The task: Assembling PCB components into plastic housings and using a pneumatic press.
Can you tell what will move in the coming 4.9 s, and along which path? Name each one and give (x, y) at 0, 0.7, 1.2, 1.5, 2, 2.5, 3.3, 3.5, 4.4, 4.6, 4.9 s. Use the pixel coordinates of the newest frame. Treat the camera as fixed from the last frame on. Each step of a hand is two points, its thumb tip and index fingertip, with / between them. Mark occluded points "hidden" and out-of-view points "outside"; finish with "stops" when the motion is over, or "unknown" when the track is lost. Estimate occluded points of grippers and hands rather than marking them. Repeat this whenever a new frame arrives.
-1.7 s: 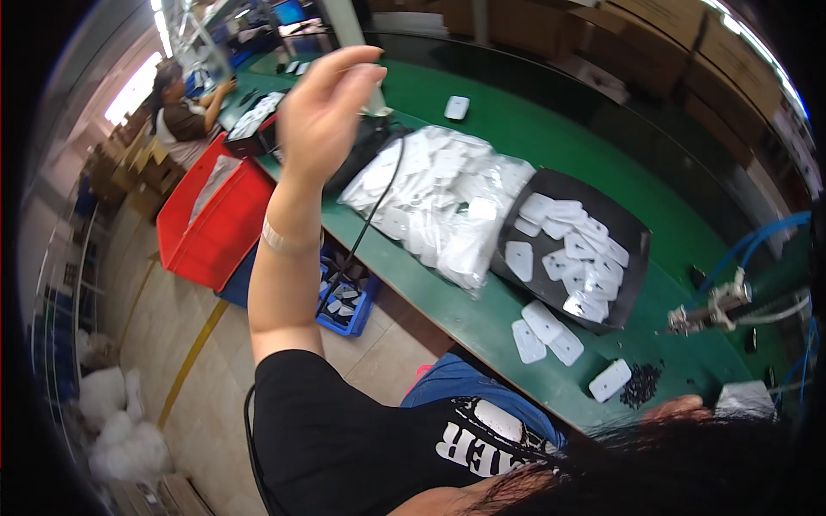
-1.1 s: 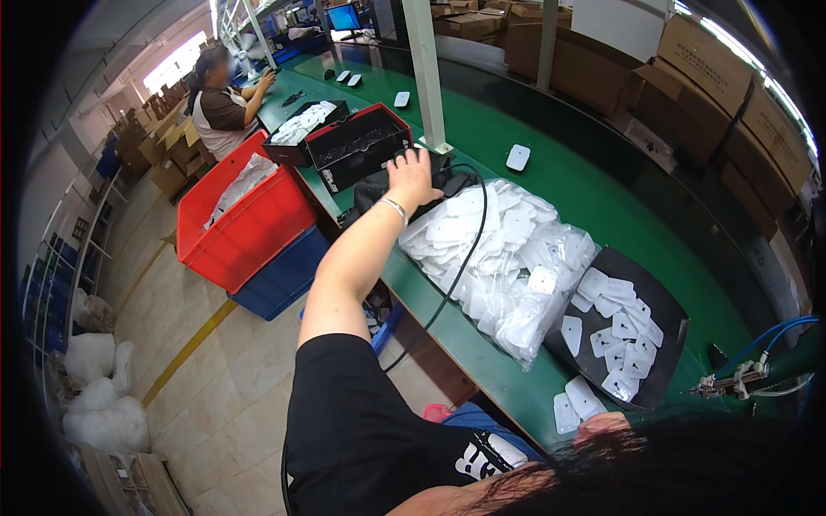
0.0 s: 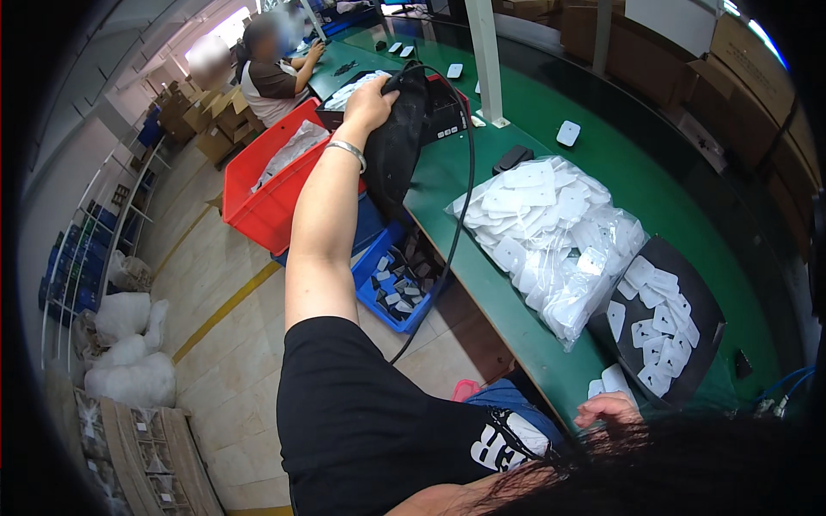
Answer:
black waist bag: (394, 142) (327, 276) (366, 412) (377, 421) (390, 434) (395, 455) (410, 450) hidden hidden hidden hidden
left hand: (405, 92)/(398, 84) (347, 228)/(343, 225) (378, 390)/(376, 386) (385, 435)/(374, 433) (402, 448)/(404, 444) (424, 440)/(433, 436) (474, 415)/(479, 416) (487, 446)/(501, 432) (563, 468)/(564, 464) (576, 481)/(569, 474) (563, 482)/(561, 471)
right hand: (591, 443)/(592, 409) (592, 463)/(584, 465) outside/(575, 508) outside outside outside outside outside (560, 492)/(559, 490) (545, 491)/(546, 491) (557, 490)/(554, 485)

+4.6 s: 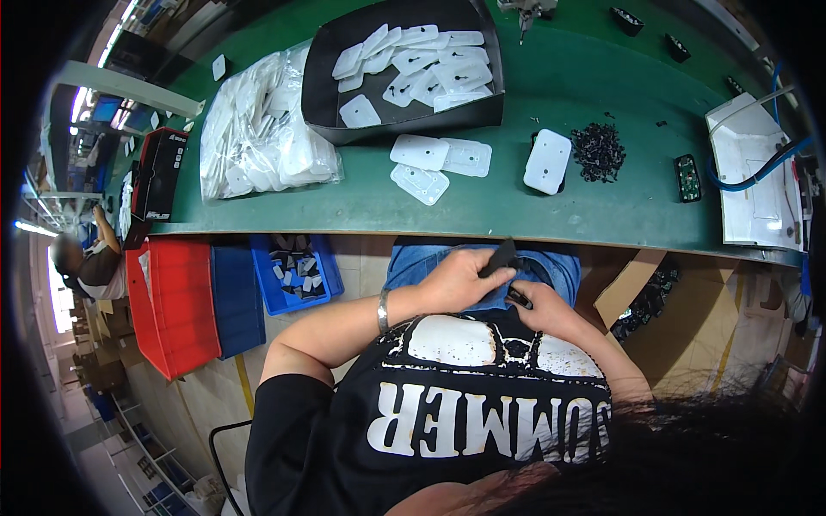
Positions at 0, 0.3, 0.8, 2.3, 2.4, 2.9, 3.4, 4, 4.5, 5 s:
black housing with green PCB: hidden hidden hidden (502, 2) (502, 2) (502, 2) (513, 15) (407, 137) (544, 245) (653, 147)
left hand: (516, 275)/(507, 274) (511, 286)/(503, 278) (496, 301)/(497, 286) (434, 296)/(442, 272) (407, 290)/(418, 259) outside (513, 25)/(517, 13) (425, 170)/(420, 86) (547, 286)/(552, 207) (553, 229)/(567, 182)
right hand: (512, 309)/(519, 306) (521, 297)/(517, 295) (520, 309)/(519, 301) (548, 310)/(538, 286) (570, 295)/(561, 269) (607, 63)/(601, 56) (609, 68)/(604, 67) (517, 219)/(510, 144) (581, 232)/(562, 198) (678, 128)/(664, 119)

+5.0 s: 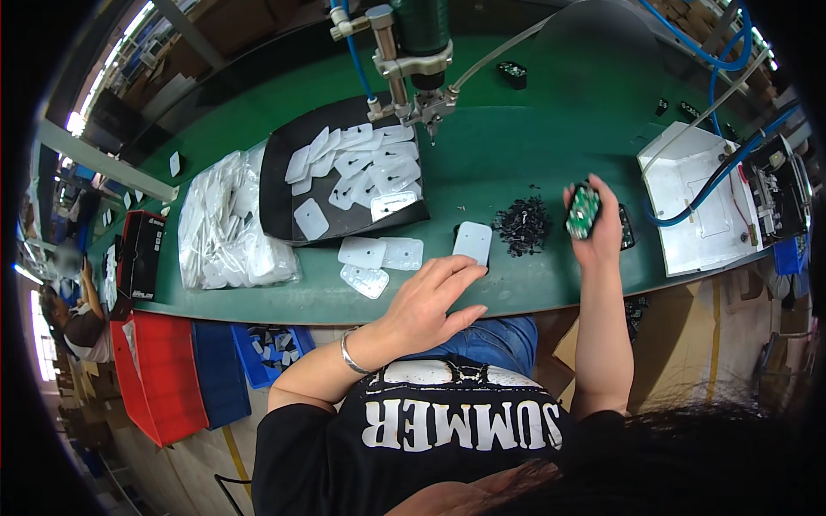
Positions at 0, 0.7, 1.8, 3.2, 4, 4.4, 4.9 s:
black housing with green PCB: (582, 212) (528, 147) stops
black housing with green PCB: (471, 248) (471, 248) (480, 290) (469, 303) (469, 288) stops
white plastic cover: (472, 244) (472, 244) (482, 287) (506, 282) (486, 294) (484, 292) (478, 299)
left hand: (484, 311)/(489, 271) (479, 287)/(501, 222) (464, 273)/(482, 253) (457, 271)/(492, 275) (473, 308)/(480, 257) (473, 309)/(479, 259) (477, 317)/(478, 258)
right hand: (608, 185)/(595, 178) (565, 121)/(564, 115) (495, 298)/(500, 258) (515, 317)/(523, 255) (482, 330)/(503, 273) (476, 324)/(502, 270) (479, 324)/(498, 276)

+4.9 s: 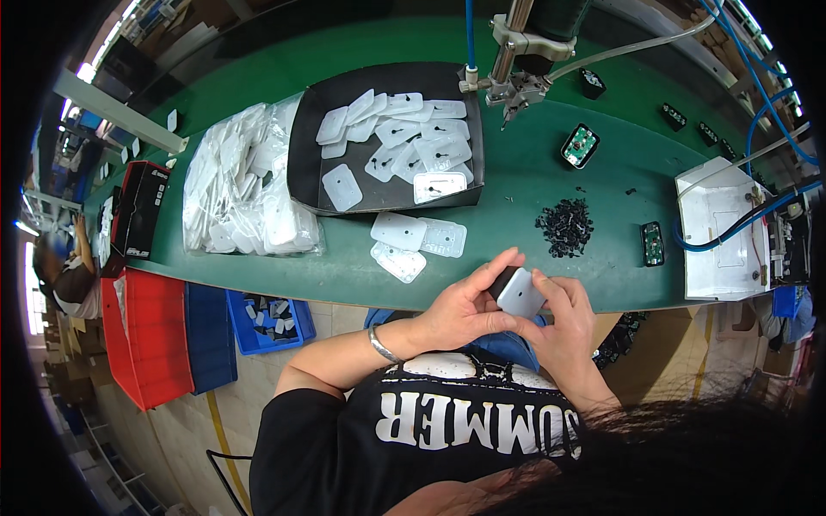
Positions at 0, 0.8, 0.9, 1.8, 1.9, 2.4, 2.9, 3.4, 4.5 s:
black housing with green PCB: (510, 289) (481, 272) (470, 275) (511, 276) (513, 275) (513, 267) (484, 256) (498, 249) (488, 251)
white plastic cover: (520, 295) (482, 268) (472, 272) (513, 273) (516, 272) (515, 264) (486, 253) (500, 246) (491, 248)
green pneumatic screwdriver: (549, 26) (549, 26) (549, 26) (734, 129) (735, 114) (734, 107) (730, 115) (731, 129) (732, 119)
left hand: (517, 315)/(526, 253) (488, 272)/(489, 230) (478, 270)/(481, 230) (524, 264)/(528, 251) (528, 263)/(530, 250) (528, 256)/(533, 243) (486, 246)/(495, 231) (495, 237)/(511, 228) (489, 241)/(499, 225)
right hand: (514, 320)/(543, 274) (504, 284)/(506, 250) (540, 265)/(540, 241) (764, 136)/outside (750, 132)/outside (734, 158)/(663, 3) (763, 135)/(710, 90) (760, 152)/outside (763, 145)/(669, 17)

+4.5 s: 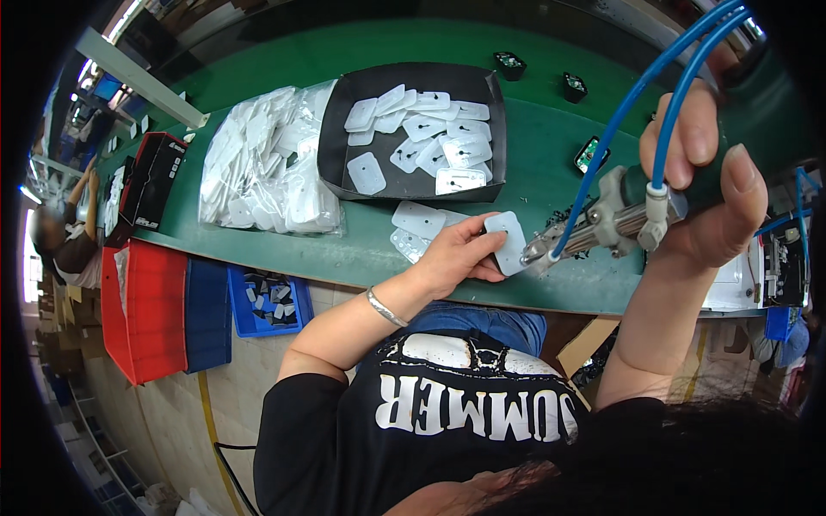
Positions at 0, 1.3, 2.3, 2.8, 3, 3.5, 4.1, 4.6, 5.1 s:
black housing with green PCB: (505, 245) (371, 83) (350, 57) stops
white plastic cover: (507, 243) (373, 79) (350, 55) stops
green pneumatic screwdriver: (729, 142) (717, 89) (699, 82) stops
black housing with green PCB: (510, 64) (510, 64) (510, 64) (539, 86) (610, 202) (405, 297) (344, 287) (345, 290) (358, 292)
white plastic cover: hidden hidden hidden (465, 109) (465, 109) (465, 109) (446, 107) (447, 115) (442, 113)
left hand: (507, 236)/(516, 223) (368, 81)/(371, 48) (394, 66)/(398, 55) (371, 128)/(375, 112) (413, 230)/(434, 222) (422, 259)/(460, 271) (358, 263)/(403, 258) (363, 268)/(398, 261) (372, 270)/(404, 260)
right hand: (748, 160)/(686, 58) (703, 100)/(691, 51) (507, 93)/(527, 69) (546, 94)/(562, 83) (619, 222)/(631, 199) (455, 292)/(440, 227) (456, 119)/(460, 87) (456, 132)/(470, 105) (450, 131)/(467, 101)

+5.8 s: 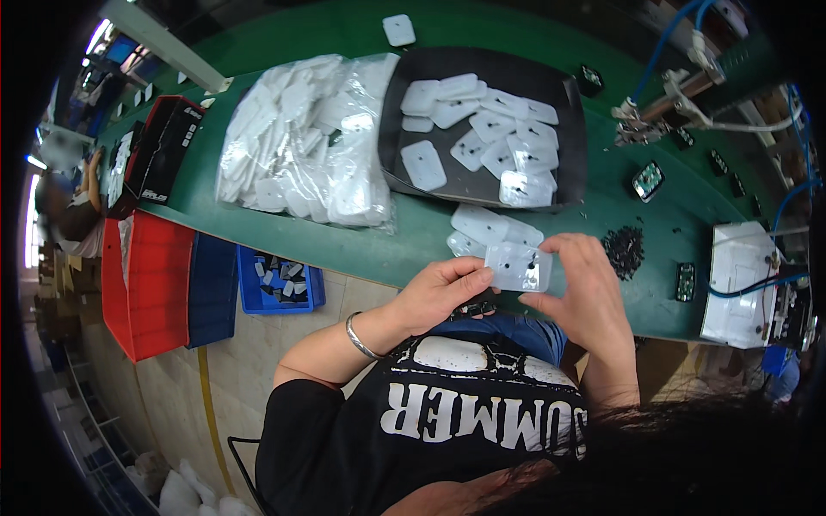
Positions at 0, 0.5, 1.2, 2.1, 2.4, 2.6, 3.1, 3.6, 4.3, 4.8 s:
black housing with green PCB: (472, 306) (523, 317) (540, 314) (567, 256) stops
white plastic cover: (519, 267) (556, 288) (579, 279) (592, 275) (586, 288) (584, 290) (583, 298) (583, 302) (581, 306) (596, 313)
left hand: (494, 271)/(509, 282) (542, 289)/(546, 303) (570, 296)/(567, 303) (583, 282)/(592, 265) (577, 289)/(587, 276) (574, 293)/(583, 277) (576, 301)/(586, 285) (575, 305)/(586, 290) (586, 309)/(593, 292) (597, 311)/(606, 294)
right hand: (544, 293)/(559, 249) (580, 304)/(573, 281) (594, 291)/(593, 264) (603, 295)/(615, 275) (594, 305)/(601, 299) (588, 308)/(594, 303) (598, 304)/(608, 299) (599, 304)/(607, 303) (600, 313)/(607, 310) (637, 324)/(626, 279)

